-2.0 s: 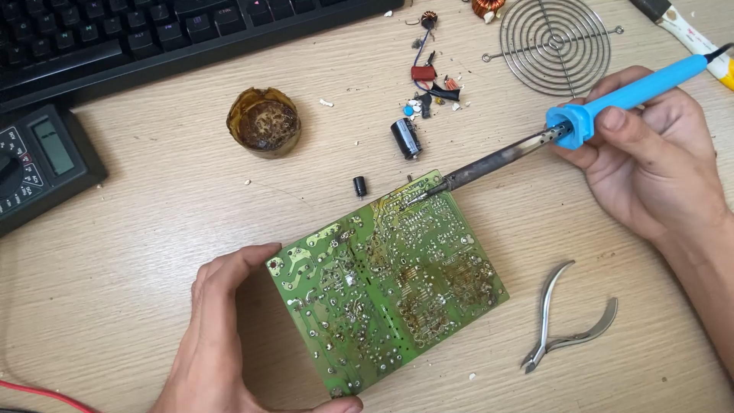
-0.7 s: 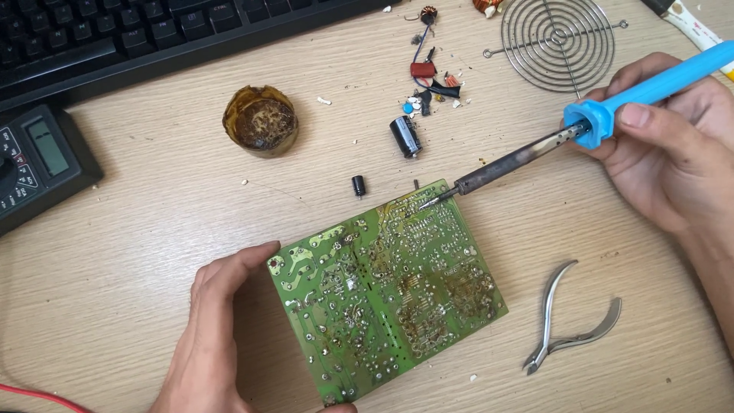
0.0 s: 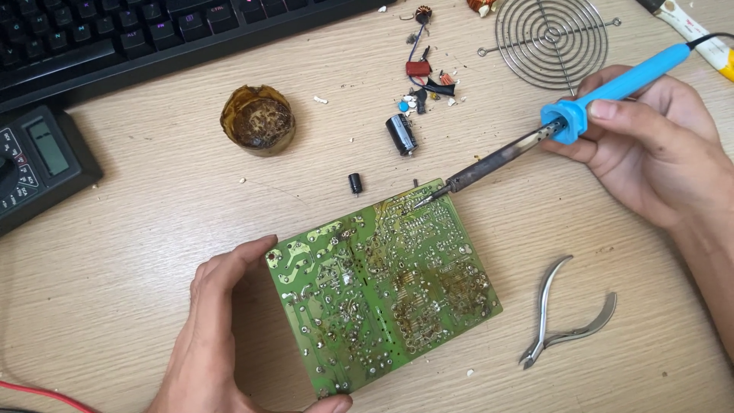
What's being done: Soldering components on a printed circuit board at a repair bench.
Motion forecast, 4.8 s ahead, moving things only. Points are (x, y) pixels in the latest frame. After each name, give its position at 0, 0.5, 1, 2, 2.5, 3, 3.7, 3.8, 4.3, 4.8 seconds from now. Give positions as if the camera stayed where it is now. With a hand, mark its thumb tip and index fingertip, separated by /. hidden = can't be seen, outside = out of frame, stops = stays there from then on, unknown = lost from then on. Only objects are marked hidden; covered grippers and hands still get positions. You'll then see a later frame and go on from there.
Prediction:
right hand: (592, 108)/(583, 110) (590, 109)/(582, 111) (591, 109)/(581, 106) (593, 109)/(587, 102) (593, 107)/(587, 106) (593, 108)/(587, 103) stops

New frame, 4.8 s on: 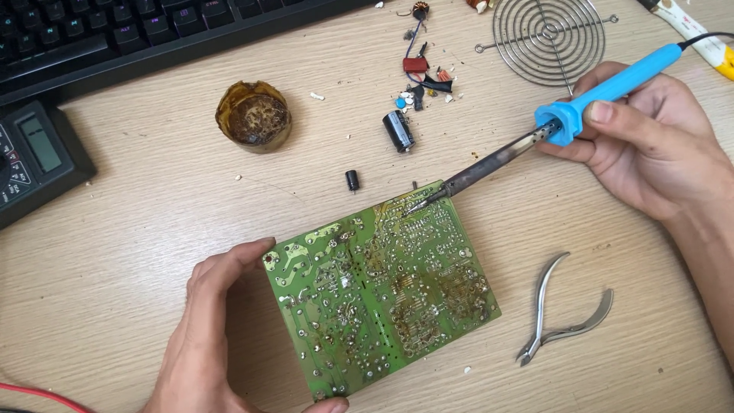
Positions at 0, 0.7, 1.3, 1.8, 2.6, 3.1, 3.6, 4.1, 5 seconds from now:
right hand: (588, 110)/(582, 95) (584, 110)/(580, 108) (584, 109)/(569, 113) (579, 113)/(576, 124) (585, 108)/(572, 108) (583, 109)/(576, 114) (579, 113)/(567, 115) (586, 106)/(577, 108) (590, 94)/(578, 89)

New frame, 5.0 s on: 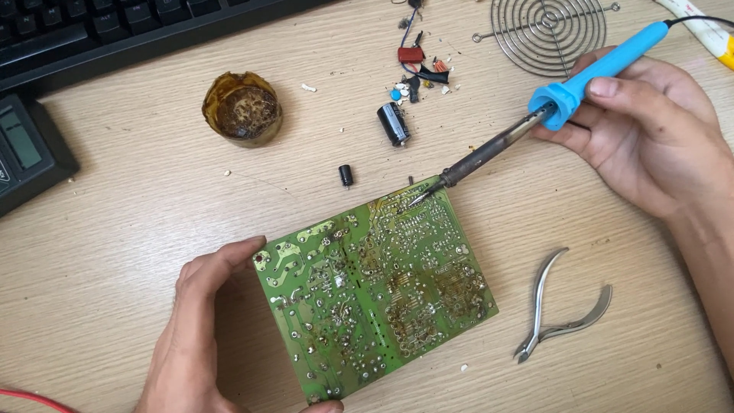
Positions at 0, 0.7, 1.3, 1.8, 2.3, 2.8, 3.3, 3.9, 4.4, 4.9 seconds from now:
blue-handled soldering iron: (550, 108) (568, 113) (575, 117) (578, 118) (568, 124) (566, 124) (564, 124) (568, 124) stops
right hand: (590, 85)/(578, 80) (602, 78)/(587, 75) (613, 94)/(597, 92) (618, 101)/(588, 93) (609, 107)/(581, 100) (606, 109)/(581, 101) (603, 113)/(577, 101) (612, 107)/(577, 95) stops

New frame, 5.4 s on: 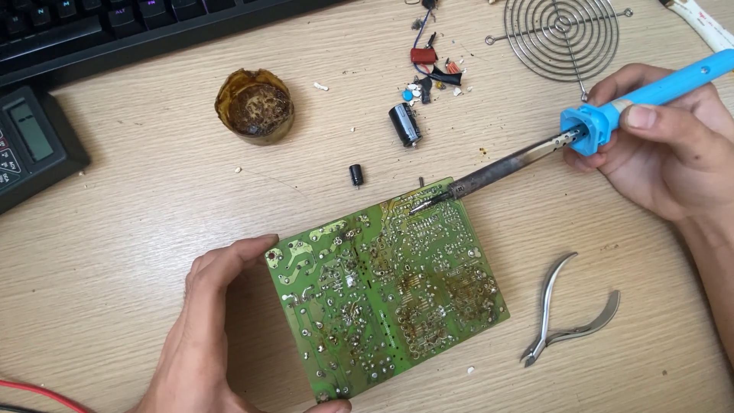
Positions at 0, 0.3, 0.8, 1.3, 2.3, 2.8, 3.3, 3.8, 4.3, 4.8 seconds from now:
right hand: (627, 117)/(595, 104) (629, 120)/(595, 106) (629, 122)/(596, 106) (624, 123)/(592, 107) (625, 128)/(590, 110) (627, 127)/(590, 108) (633, 119)/(596, 106) (636, 111)/(600, 103) (635, 112)/(596, 103) (639, 106)/(599, 96)

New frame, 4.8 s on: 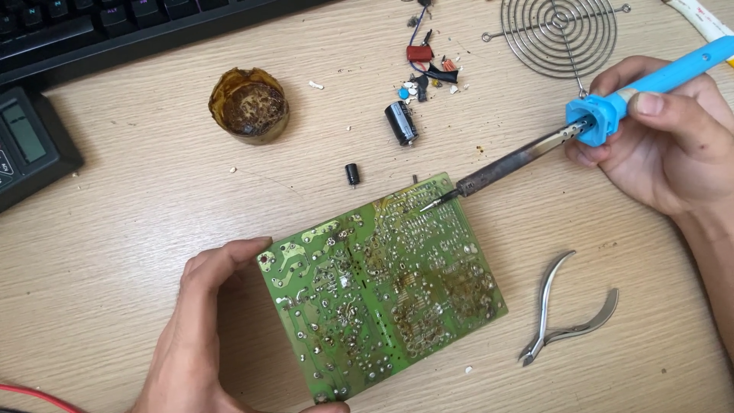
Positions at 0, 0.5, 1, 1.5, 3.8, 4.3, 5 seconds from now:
green printed circuit board: (382, 288) (417, 302) (419, 306) (430, 263) (393, 215) (393, 215) (393, 227)
blue-handled soldering iron: (589, 120) (578, 133) (585, 134) (635, 136) (517, 144) stops
left hand: outside/(259, 245) (337, 397)/(302, 358) (346, 393)/(317, 407) (354, 375)/(339, 380) unknown
right hand: (637, 103)/(597, 94) (621, 119)/(587, 108) (631, 111)/(597, 108) (660, 122)/(664, 147) (554, 153)/(537, 123) (555, 163)/(544, 130) (560, 171)/(539, 128)

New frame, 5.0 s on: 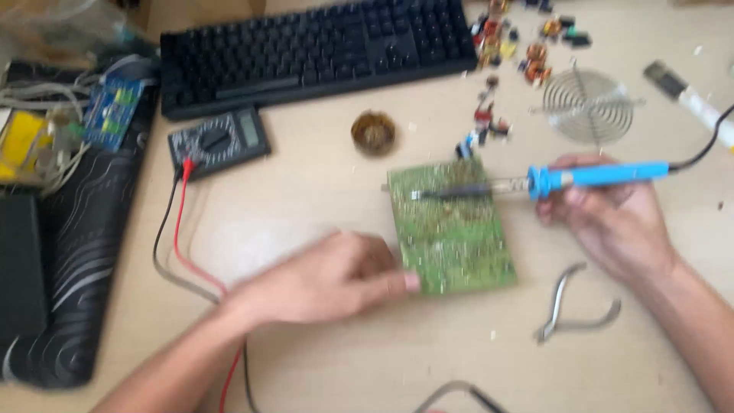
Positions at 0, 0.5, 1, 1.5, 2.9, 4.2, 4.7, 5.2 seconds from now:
green printed circuit board: (451, 227) (457, 236) (462, 234) (464, 233) (461, 233) (456, 248) (472, 253) (463, 246)
blue-handled soldering iron: (539, 181) (561, 197) (576, 237) (575, 233) (588, 242) (620, 199) (638, 210) (664, 262)
left hand: (419, 287)/(387, 294) (416, 282)/(418, 271) (411, 278)/(422, 266) (411, 278)/(424, 264) (413, 280)/(424, 264) (405, 297)/(401, 291) (434, 305)/(430, 323) (429, 296)/(427, 313)
right hand: (569, 200)/(558, 173) (582, 204)/(580, 182) (599, 242)/(593, 214) (599, 241)/(592, 214) (613, 252)/(606, 219) (637, 212)/(633, 207) (641, 231)/(638, 208) (679, 259)/(692, 251)

